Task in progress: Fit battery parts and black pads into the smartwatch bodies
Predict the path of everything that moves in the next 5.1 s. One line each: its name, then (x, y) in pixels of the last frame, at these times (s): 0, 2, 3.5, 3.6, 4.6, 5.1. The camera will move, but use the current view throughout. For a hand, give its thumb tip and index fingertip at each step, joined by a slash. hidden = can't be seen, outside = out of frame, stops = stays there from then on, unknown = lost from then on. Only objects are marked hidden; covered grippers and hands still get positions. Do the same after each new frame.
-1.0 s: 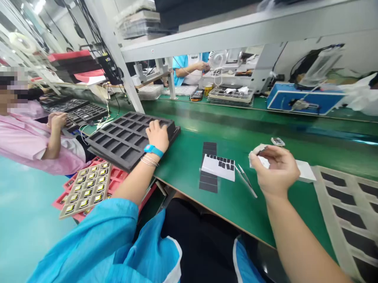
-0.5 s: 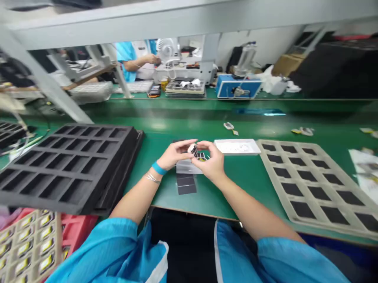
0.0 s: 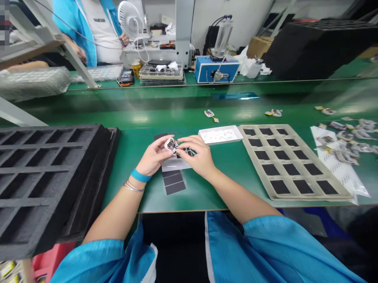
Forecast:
white smartwatch body with wired battery: (171, 145) (168, 145) (166, 150) (166, 150) (171, 155) (173, 157)
left hand: (174, 151)/(173, 137) (170, 147)/(170, 140) (165, 146)/(164, 145) (166, 146)/(164, 144) (173, 149)/(173, 147) (178, 152)/(179, 149)

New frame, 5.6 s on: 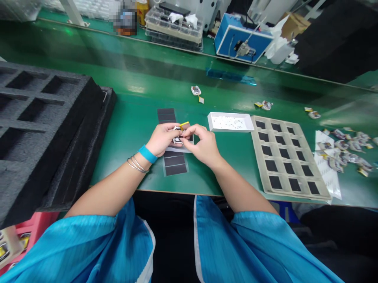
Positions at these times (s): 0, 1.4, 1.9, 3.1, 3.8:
white smartwatch body with wired battery: (178, 138) (182, 127) (184, 130) (66, 85) (64, 90)
white smartwatch body with wired battery: (196, 90) (196, 90) (196, 90) (179, 82) (189, 123)
left hand: (185, 132)/(187, 128) (184, 127)/(188, 117) (187, 132)/(190, 119) (68, 85)/(65, 81) (186, 129)/(185, 113)

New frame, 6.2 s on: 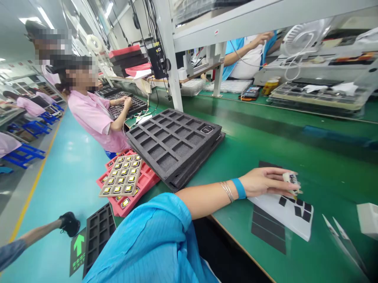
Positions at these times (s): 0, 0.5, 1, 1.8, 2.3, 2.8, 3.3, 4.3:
white smartwatch body with wired battery: (291, 182) (287, 175) (296, 186) (306, 188) (310, 193) (304, 208) (285, 190) (284, 190)
left hand: (296, 188)/(296, 176) (291, 183)/(289, 168) (303, 198)/(292, 174) (322, 208)/(298, 176) (312, 198)/(302, 179) (318, 209)/(312, 200) (289, 186)/(289, 182) (293, 187)/(284, 180)

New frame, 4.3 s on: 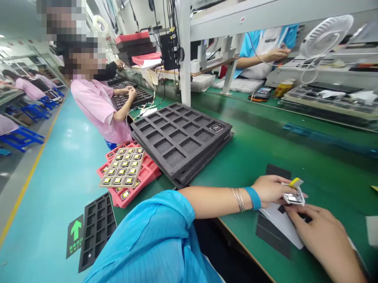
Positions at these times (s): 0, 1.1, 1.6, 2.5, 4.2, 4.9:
white smartwatch body with wired battery: (294, 196) (299, 208) (294, 206) (307, 201) hidden (205, 135)
white smartwatch body with wired battery: outside outside outside outside outside (366, 183)
small black adhesive pad: hidden (307, 212) (297, 207) hidden hidden hidden
left hand: (303, 193)/(294, 186) (311, 211)/(316, 212) (309, 209)/(315, 207) (315, 201)/(325, 199) (215, 137)/(208, 136) (349, 195)/(325, 170)
right hand: (286, 206)/(288, 213) (306, 216)/(318, 219) (303, 209)/(318, 204) (310, 207)/(300, 204) outside (336, 178)/(346, 169)

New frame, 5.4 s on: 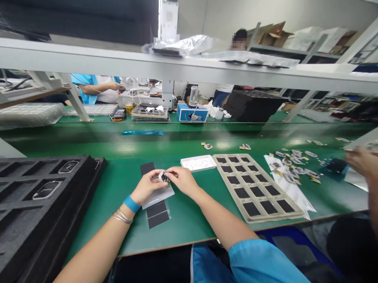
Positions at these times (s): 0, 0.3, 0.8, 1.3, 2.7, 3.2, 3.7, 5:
white smartwatch body with wired battery: (163, 178) (164, 177) (162, 176) (161, 176) (160, 173) (161, 172) (157, 172) (161, 182)
left hand: (169, 183)/(165, 172) (170, 184)/(164, 171) (169, 184)/(162, 171) (170, 185)/(162, 170) (165, 182)/(160, 165) (165, 182)/(160, 166) (159, 174)/(158, 162) (165, 178)/(164, 175)
right hand: (166, 173)/(163, 175) (166, 171)/(164, 175) (165, 171)/(163, 174) (164, 174)/(161, 175) (165, 175)/(161, 179) (165, 177)/(162, 179) (190, 160)/(188, 160) (165, 172)/(164, 166)

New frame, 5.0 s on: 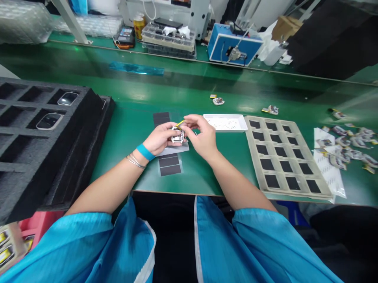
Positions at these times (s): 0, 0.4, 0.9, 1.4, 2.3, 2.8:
white smartwatch body with wired battery: (177, 136) (169, 129) (170, 130) (173, 133) (174, 135) (179, 134)
left hand: (183, 132)/(182, 128) (171, 125)/(170, 122) (173, 126)/(171, 124) (177, 128)/(178, 124) (180, 131)/(178, 129) (181, 134)/(183, 127)
right hand: (184, 125)/(183, 118) (181, 136)/(177, 137) (177, 136)/(177, 139) (179, 132)/(182, 134) (178, 137)/(181, 134) (184, 124)/(183, 126)

